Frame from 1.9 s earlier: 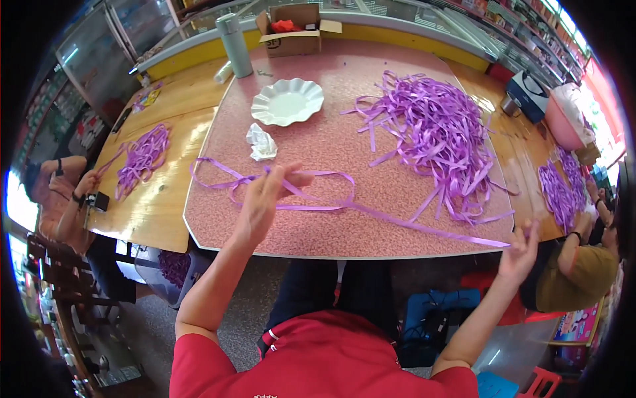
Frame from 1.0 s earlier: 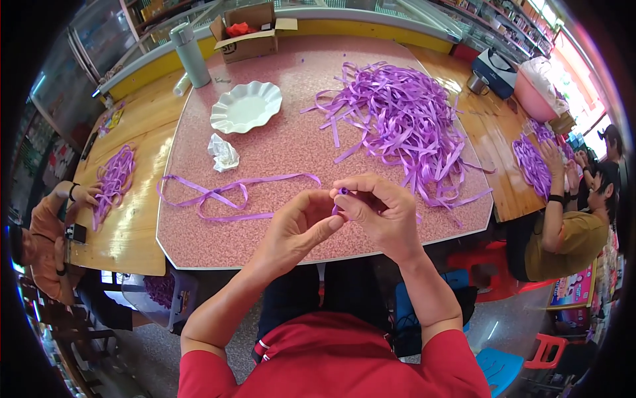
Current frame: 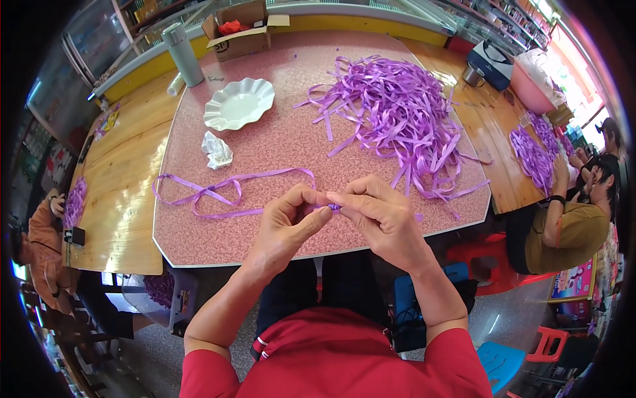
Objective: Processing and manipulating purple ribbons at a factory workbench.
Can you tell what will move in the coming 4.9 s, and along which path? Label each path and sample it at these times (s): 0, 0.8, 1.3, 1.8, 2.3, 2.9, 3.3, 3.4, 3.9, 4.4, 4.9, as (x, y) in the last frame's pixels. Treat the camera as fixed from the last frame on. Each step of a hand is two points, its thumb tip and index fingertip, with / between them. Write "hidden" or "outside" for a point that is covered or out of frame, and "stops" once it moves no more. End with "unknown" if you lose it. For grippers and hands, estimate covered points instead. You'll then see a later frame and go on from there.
purple satin ribbon with clasp ends: (335, 208) (337, 203) (338, 201) (336, 206) (333, 204) (327, 203) (318, 204) (318, 203) (314, 203) (314, 217) (267, 205)
left hand: (328, 209)/(329, 203) (334, 206)/(331, 202) (328, 194)/(334, 192) (333, 202)/(329, 203) (326, 194)/(328, 201) (320, 193)/(325, 201) (311, 203)/(315, 205) (310, 205)/(313, 206) (307, 199)/(312, 207) (262, 186)/(264, 194) (390, 362)/(397, 379)
right hand: (343, 211)/(332, 194) (345, 206)/(341, 198) (349, 202)/(347, 192) (338, 214)/(338, 200) (333, 207)/(338, 197) (333, 204)/(336, 193) (319, 214)/(322, 198) (318, 214)/(321, 200) (318, 204)/(313, 197) (358, 189)/(355, 169) (410, 179)/(407, 168)

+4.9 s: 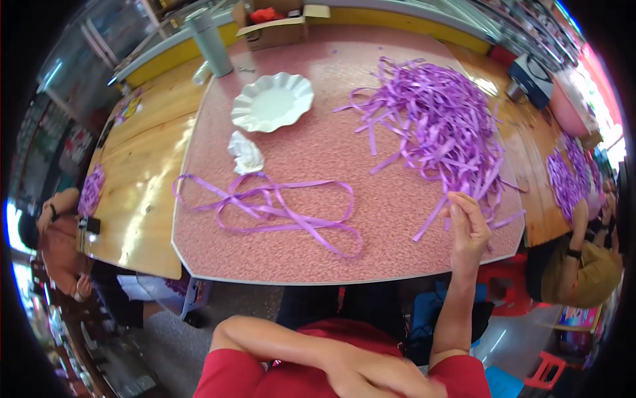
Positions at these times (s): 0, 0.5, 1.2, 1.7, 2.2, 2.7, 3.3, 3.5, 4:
purple satin ribbon: hidden hidden hidden hidden hidden (442, 117) (508, 36) (490, 96) (420, 220)
left hand: outside outside outside outside outside outside outside (483, 392)/(500, 379) (368, 230)/(372, 235)
right hand: (454, 208)/(452, 195) (460, 210)/(457, 198) (450, 213)/(447, 201) (448, 213)/(444, 202) (480, 164)/(474, 154) (444, 113)/(447, 110) (544, 29)/(529, 25) (533, 93)/(519, 91) (473, 192)/(471, 190)

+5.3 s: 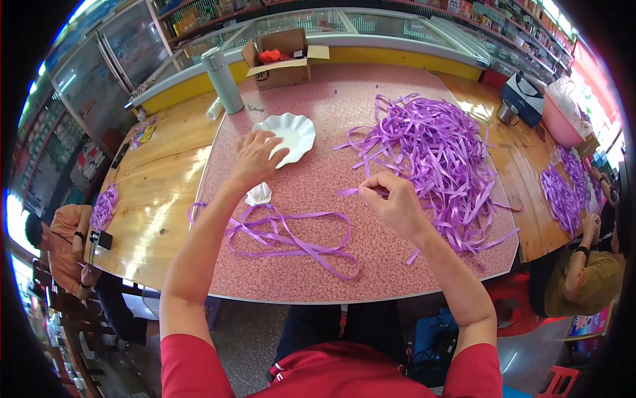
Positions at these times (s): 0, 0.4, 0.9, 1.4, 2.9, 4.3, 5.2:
purple satin ribbon: (363, 190) (375, 205) (385, 237) (381, 242) (379, 240) (376, 240) (381, 237)
left hand: (288, 153)/(280, 150) (323, 194)/(319, 195) (360, 225)/(362, 243) (368, 229)/(371, 246) (372, 250)/(370, 244) (373, 244)/(372, 237) (376, 244)/(373, 234)
right hand: (361, 193)/(362, 190) (372, 206)/(374, 203) (379, 240)/(380, 233) (383, 244)/(381, 237) (382, 241)/(377, 243) (385, 240)/(379, 238) (386, 235)/(382, 238)

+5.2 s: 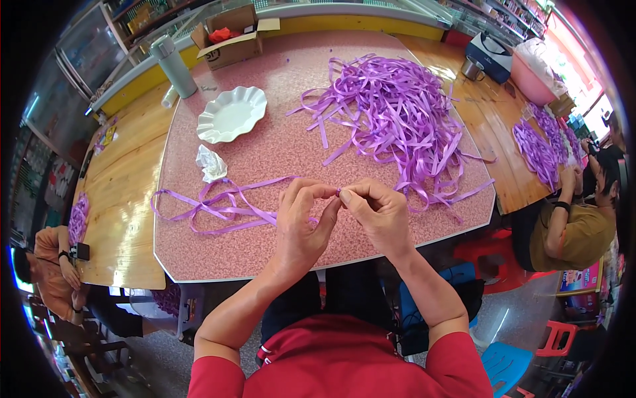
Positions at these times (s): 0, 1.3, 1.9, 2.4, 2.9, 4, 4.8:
purple satin ribbon: (340, 195) (362, 203) (365, 208) (363, 211) (366, 215) (389, 215) (374, 231)
small purple clasp bead: hidden (340, 199) (343, 207) (342, 210) (342, 217) hidden (352, 224)
left hand: (335, 203)/(330, 193) (337, 206)/(334, 202) (339, 210)/(338, 211) (338, 212)/(338, 210) (341, 223)/(337, 208) (298, 286)/(290, 284) (345, 234)/(355, 210)
right hand: (345, 192)/(341, 196) (348, 205)/(346, 200) (350, 211)/(347, 203) (350, 216)/(345, 202) (354, 219)/(351, 210) (338, 274)/(343, 271) (378, 240)/(383, 235)

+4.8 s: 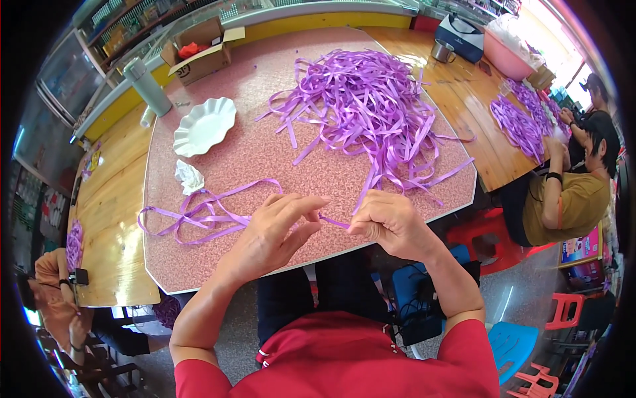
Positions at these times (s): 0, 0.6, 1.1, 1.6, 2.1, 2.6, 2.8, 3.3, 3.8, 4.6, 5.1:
purple satin ribbon: (346, 224) (346, 192) (377, 172) (337, 221) (341, 243) (305, 200) (317, 189) (318, 210) (291, 202) (306, 182) (310, 200)
left hand: (318, 229)/(324, 205) (352, 218)/(351, 190) (288, 206)/(293, 195) (297, 234)/(302, 227) (282, 257)/(287, 250) (288, 204)/(293, 195) (274, 211)/(279, 208) (262, 218)/(266, 218) (285, 201)/(283, 207) (259, 171)/(263, 182) (292, 194)/(297, 202)
right hand: (351, 231)/(356, 227) (356, 202)/(356, 204) (492, 131)/(480, 131) (363, 152)/(357, 135) (363, 113)/(366, 112) (318, 211)/(312, 208) (360, 172)/(356, 181) (365, 173)/(365, 155) (296, 204)/(294, 198) (301, 187)/(300, 180) (304, 203)/(302, 196)

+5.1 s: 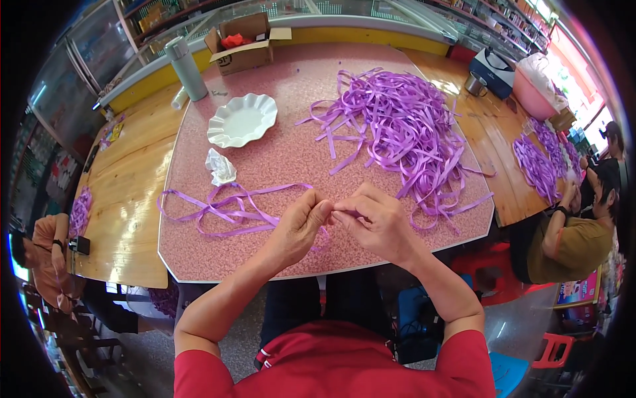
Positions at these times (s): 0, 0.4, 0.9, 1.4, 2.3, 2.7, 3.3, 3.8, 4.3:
purple satin ribbon: (346, 212) (342, 220) (334, 215) (338, 215) (330, 217) (332, 211) (339, 212) (338, 214) (356, 220)
left hand: (330, 204)/(331, 212) (333, 224)/(334, 222) (318, 212)/(320, 210) (329, 226)/(332, 221) (317, 211)/(327, 210) (330, 215)/(330, 208) (335, 220)/(328, 209) (327, 218)/(331, 211) (333, 226)/(328, 217)
right hand: (341, 214)/(341, 207) (350, 215)/(344, 209) (341, 218)/(340, 215) (340, 214)/(338, 223) (340, 220)/(338, 215) (342, 213)/(343, 209) (348, 210)/(343, 217) (347, 209)/(337, 215) (347, 225)/(346, 216)

